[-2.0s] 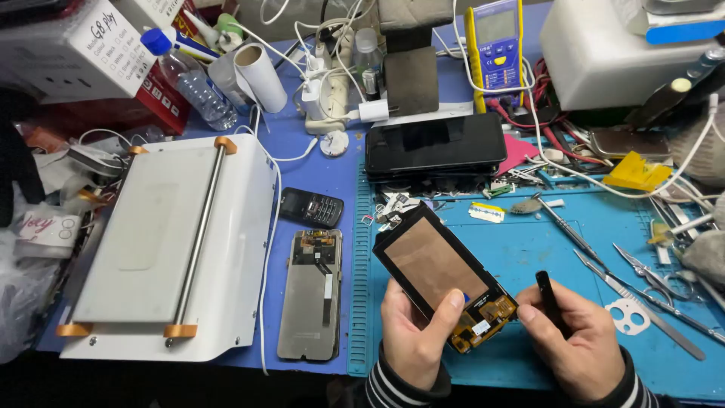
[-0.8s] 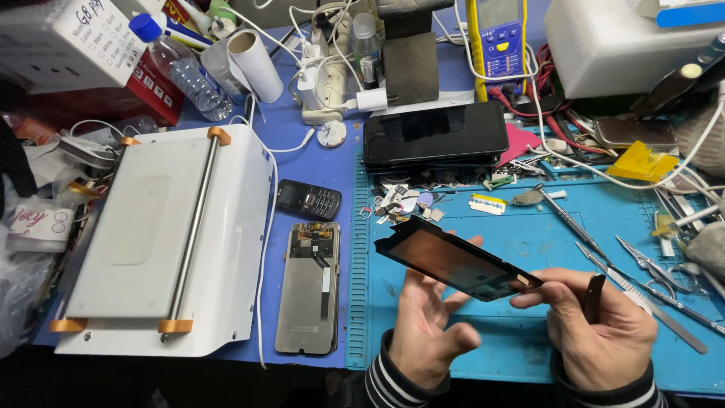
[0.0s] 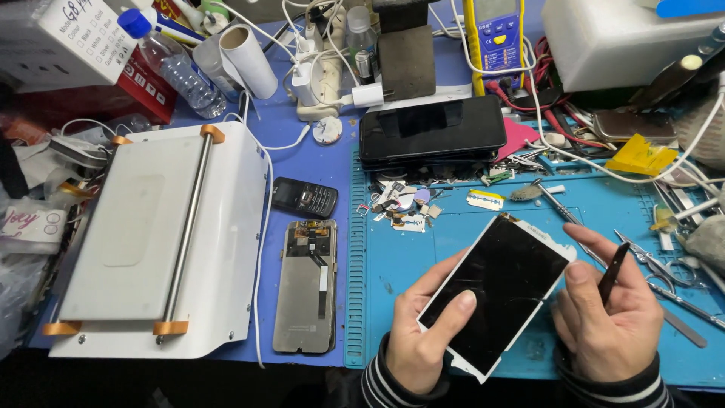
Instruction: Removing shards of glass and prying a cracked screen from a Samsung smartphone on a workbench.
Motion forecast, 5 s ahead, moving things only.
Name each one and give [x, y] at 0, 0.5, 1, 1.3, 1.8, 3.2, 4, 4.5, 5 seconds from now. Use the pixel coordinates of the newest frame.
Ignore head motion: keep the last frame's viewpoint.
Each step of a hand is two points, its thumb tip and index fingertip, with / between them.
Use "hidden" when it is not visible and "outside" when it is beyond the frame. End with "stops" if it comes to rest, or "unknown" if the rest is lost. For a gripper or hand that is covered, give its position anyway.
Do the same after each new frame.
cracked white Samsung screen: [496, 295] [484, 267] [495, 289] [495, 287] [497, 289] [482, 301] [486, 302] [489, 313] [488, 312]
black curved tweezers: [609, 278] [587, 267] [584, 260] [582, 258] [576, 260] [557, 254] [592, 269] [569, 288] [569, 288]
pale pink camera lens frame: [643, 307] [643, 307] [643, 307] [643, 307] [643, 307] [643, 307] [643, 307] [643, 307] [630, 299]
left hand: [468, 302]/[479, 254] [465, 289]/[464, 252] [472, 296]/[478, 260] [472, 296]/[477, 257] [473, 299]/[478, 262] [477, 302]/[484, 290] [479, 299]/[486, 290] [480, 300]/[495, 281] [481, 301]/[494, 287]
right hand: [572, 264]/[570, 225] [532, 279]/[545, 236] [540, 275]/[549, 234] [552, 269]/[557, 241] [550, 272]/[556, 252] [571, 268]/[588, 243] [611, 292]/[622, 273] [671, 324]/[670, 322] [651, 302]/[657, 283]

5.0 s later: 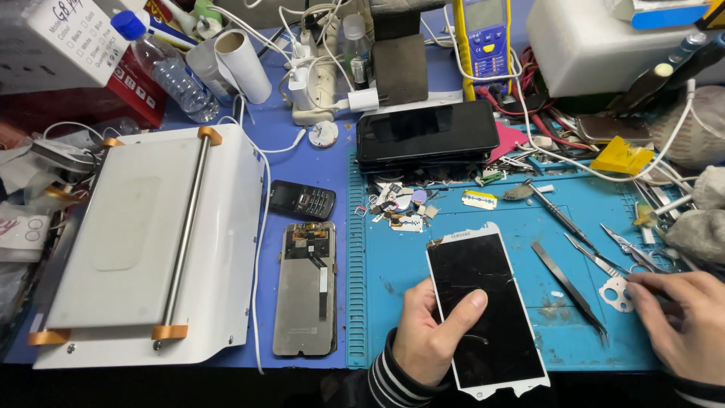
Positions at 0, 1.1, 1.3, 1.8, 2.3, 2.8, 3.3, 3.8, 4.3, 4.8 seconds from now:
cracked white Samsung screen: [486, 309] [483, 307] [479, 306] [513, 357] [488, 318] [482, 307] [486, 316] [488, 318] [493, 317] [485, 309]
pale pink camera lens frame: [617, 294] [638, 299] [643, 304] [460, 208] [451, 223] stops
silver scalpel: [607, 267] [607, 267] [607, 267] [607, 267] [607, 267] [606, 282] [638, 278] [635, 238] [625, 236] [625, 232]
left hand: [479, 299]/[491, 285] [475, 298]/[485, 289] [474, 297]/[484, 286] [507, 354]/[506, 349] [487, 316]/[491, 312] [476, 300]/[480, 288] [480, 304]/[485, 298] [480, 308]/[489, 294] [486, 306]/[495, 285] [480, 300]/[488, 278]
right hand: [632, 296]/[637, 278] [633, 315]/[639, 275] [635, 312]/[637, 279] [477, 208]/[468, 187] [624, 254]/[632, 222] [631, 307]/[636, 293] [634, 308]/[648, 292] [647, 253]/[642, 239] [656, 228]/[652, 223] [634, 229]/[645, 213]

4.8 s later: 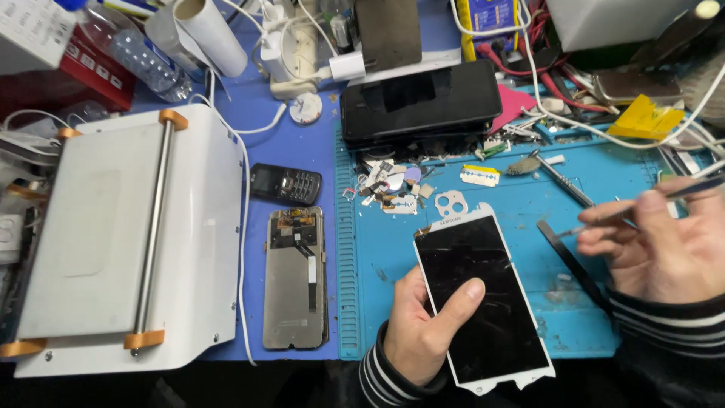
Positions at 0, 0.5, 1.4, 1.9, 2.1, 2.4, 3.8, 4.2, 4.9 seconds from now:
cracked white Samsung screen: [483, 298] [477, 289] [476, 280] [476, 283] stops
silver scalpel: [643, 205] [570, 216] [532, 223] [531, 226] [535, 228] [532, 226] [530, 228] [532, 229] [525, 232]
left hand: [476, 289]/[486, 263] [472, 284]/[479, 256] [475, 283]/[482, 264] [474, 284]/[479, 267] [475, 286]/[479, 271] [476, 285]/[481, 272] [477, 287]/[476, 275] [473, 282]/[477, 267] [471, 280]/[477, 260]
right hand: [653, 200]/[667, 181] [602, 213]/[602, 197] [572, 239]/[581, 210] [564, 245]/[573, 220] [570, 244]/[574, 221] [569, 245]/[577, 222] [562, 252]/[566, 233] [557, 254]/[565, 236] [563, 257]/[571, 233]

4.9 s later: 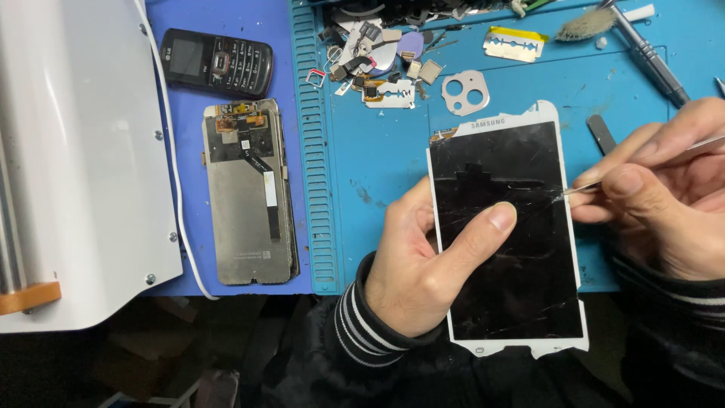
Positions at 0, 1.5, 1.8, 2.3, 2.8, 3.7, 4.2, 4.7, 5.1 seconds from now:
cracked white Samsung screen: [505, 231] [501, 230] [501, 230] [496, 224] [494, 221] [494, 221] [506, 231] [493, 222] [493, 224]
silver scalpel: [657, 164] [659, 167] [657, 170] [648, 201] [658, 204] [665, 219] [672, 246] [673, 230] [674, 243]
left hand: [501, 222]/[512, 189] [497, 222]/[509, 190] [498, 223]/[507, 192] [490, 216]/[499, 179] [492, 215]/[496, 182] [492, 217]/[497, 187] [506, 234]/[514, 202] [493, 217]/[494, 195] [493, 219]/[496, 192]
right hand: [627, 176]/[649, 141] [621, 176]/[646, 141] [612, 172]/[596, 178] [602, 184]/[607, 185] [611, 185]/[618, 189] [609, 193]/[637, 189] [579, 197]/[623, 203] [606, 202]/[646, 193] [634, 210]/[580, 193]

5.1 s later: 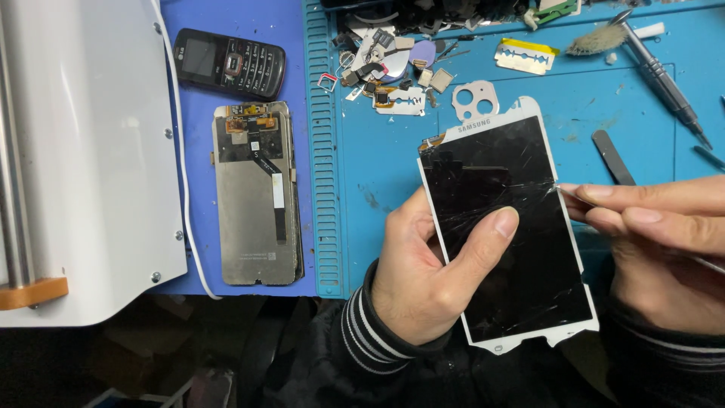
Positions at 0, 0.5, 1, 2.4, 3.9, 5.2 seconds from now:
cracked white Samsung screen: [505, 229] [506, 229] [506, 228] [521, 244] [519, 246] [525, 256]
silver scalpel: [682, 254] [683, 255] [688, 234] [670, 192] [687, 188] [704, 178]
left hand: [506, 224]/[508, 198] [506, 225]/[511, 195] [504, 224]/[510, 194] [525, 246]/[535, 211] [518, 241]/[529, 206] [516, 237]/[524, 205]
right hand: [642, 221]/[588, 202] [634, 219]/[582, 206] [618, 200]/[653, 193] [585, 212]/[583, 202] [577, 207]/[571, 198] [581, 205]/[593, 182]

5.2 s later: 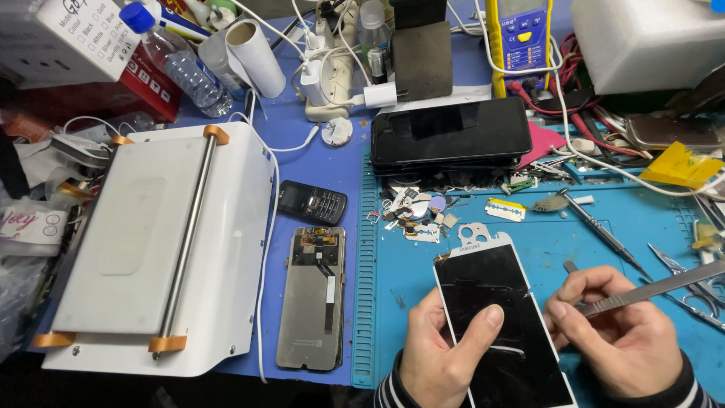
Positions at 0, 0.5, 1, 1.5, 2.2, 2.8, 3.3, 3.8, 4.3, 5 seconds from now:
cracked white Samsung screen: [503, 332] [505, 331] [490, 311] [487, 310] [486, 310] [488, 312] stops
silver scalpel: [640, 294] [643, 297] [622, 277] [627, 285] [614, 286] [623, 284] [615, 285] [614, 285] [616, 282] [620, 284]
left hand: [495, 317]/[499, 297] [495, 316]/[501, 292] [485, 304]/[489, 272] [487, 306]/[489, 278] stops
right hand: [559, 311]/[565, 294] [574, 297]/[561, 290] [586, 279]/[601, 265] [620, 289]/[643, 263] [624, 275]/[622, 260] [600, 281]/[606, 261] [593, 286]/[617, 261] [593, 287]/[614, 261] [592, 288]/[616, 258] [601, 284]/[612, 258]

